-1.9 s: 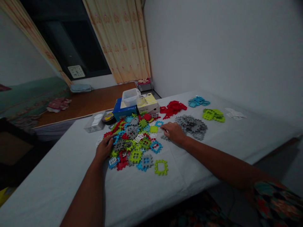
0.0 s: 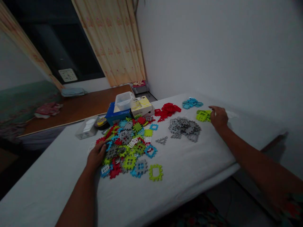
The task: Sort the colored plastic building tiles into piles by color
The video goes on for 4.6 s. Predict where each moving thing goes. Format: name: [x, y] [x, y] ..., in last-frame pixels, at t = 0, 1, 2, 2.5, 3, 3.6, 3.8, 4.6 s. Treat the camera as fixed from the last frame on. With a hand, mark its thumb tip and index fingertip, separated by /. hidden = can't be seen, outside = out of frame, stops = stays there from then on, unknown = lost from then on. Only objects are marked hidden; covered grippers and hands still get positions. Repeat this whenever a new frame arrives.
small white lattice tile: [147, 140] [149, 136] [190, 109] [226, 114] hidden hidden hidden hidden
gray triangular tile: [162, 141] [162, 141] [162, 141] [162, 141] [162, 141] [169, 123] hidden hidden
left hand: [105, 146]/[108, 141] [106, 146]/[109, 141] [98, 146]/[99, 144] [98, 145]/[98, 145] [101, 146]/[101, 145] stops
right hand: [211, 113]/[207, 108] [155, 137]/[152, 137] [192, 109]/[190, 110] [232, 114]/[232, 113] [183, 119]/[181, 117] [170, 128]/[169, 124] [186, 115]/[186, 116] [157, 142]/[154, 139]

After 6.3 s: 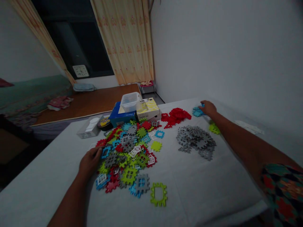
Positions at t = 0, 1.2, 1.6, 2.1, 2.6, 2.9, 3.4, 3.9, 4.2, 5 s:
solid green square tile: [157, 146] [224, 127] [222, 128] hidden hidden hidden hidden hidden hidden hidden
small blue square frame tile: [160, 134] [160, 134] [160, 134] [159, 134] [174, 116] [199, 103] hidden hidden hidden hidden
small gray window tile: hidden hidden hidden [155, 124] [155, 124] [155, 124] [155, 124] [155, 124] [153, 129] [195, 128]

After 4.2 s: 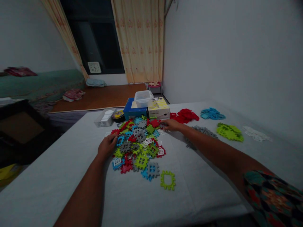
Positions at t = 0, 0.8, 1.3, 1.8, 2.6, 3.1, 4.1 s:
small gray window tile: [162, 125] [204, 127] hidden hidden hidden hidden hidden
small gray tile: hidden hidden hidden hidden [159, 122] [198, 121] hidden
right hand: [164, 130]/[159, 123] [205, 131]/[201, 125] [179, 130]/[175, 127] unknown

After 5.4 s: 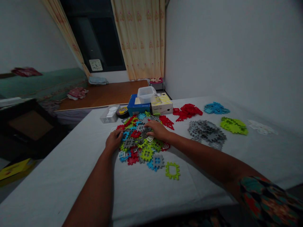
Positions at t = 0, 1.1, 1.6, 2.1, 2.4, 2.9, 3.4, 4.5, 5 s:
large gray square tile: [146, 132] [206, 125] hidden hidden hidden hidden hidden hidden hidden
gray square tile: hidden hidden [154, 120] [154, 120] [172, 117] hidden hidden hidden hidden
gray lattice tile: hidden hidden hidden hidden hidden hidden [140, 140] [211, 130] hidden
right hand: [147, 135]/[144, 128] [208, 124]/[208, 124] [163, 128]/[160, 125] [158, 126]/[156, 120] [171, 120]/[170, 115] [184, 126]/[184, 122] [144, 143]/[139, 138] [215, 130]/[214, 132] [172, 138]/[170, 138]

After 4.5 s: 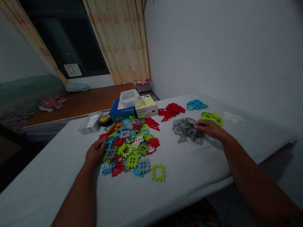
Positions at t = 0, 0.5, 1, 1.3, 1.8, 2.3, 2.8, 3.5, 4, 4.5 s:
gray window tile: hidden [129, 134] [129, 135] [133, 137] [154, 124] [184, 122] hidden hidden hidden hidden
green window tile: hidden hidden hidden hidden hidden [143, 150] [143, 150] [143, 150] [143, 150] [175, 112]
right hand: [195, 127]/[195, 129] [157, 140]/[155, 141] [130, 140]/[125, 134] [133, 137]/[131, 135] [160, 121]/[157, 120] [186, 117]/[185, 118] [158, 137]/[155, 136] [144, 143]/[139, 137] [145, 152]/[142, 145] [178, 111]/[176, 110]

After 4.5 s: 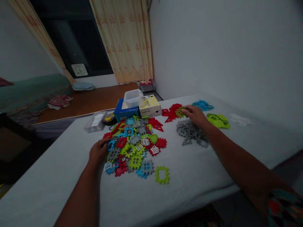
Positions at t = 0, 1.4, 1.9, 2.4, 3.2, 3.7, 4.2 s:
green square tile: [153, 138] [155, 138] [188, 115] [219, 119] hidden hidden hidden
left hand: [107, 144]/[111, 140] [109, 143]/[112, 139] [107, 143]/[111, 139] [107, 143]/[111, 139] [107, 144]/[111, 139] [118, 140]/[122, 136] [127, 144]/[130, 142]
right hand: [183, 112]/[181, 111] [154, 143]/[151, 135] [188, 113]/[188, 111] [223, 115]/[224, 115] [154, 152]/[148, 146] [159, 145]/[154, 142] [165, 142]/[160, 143]

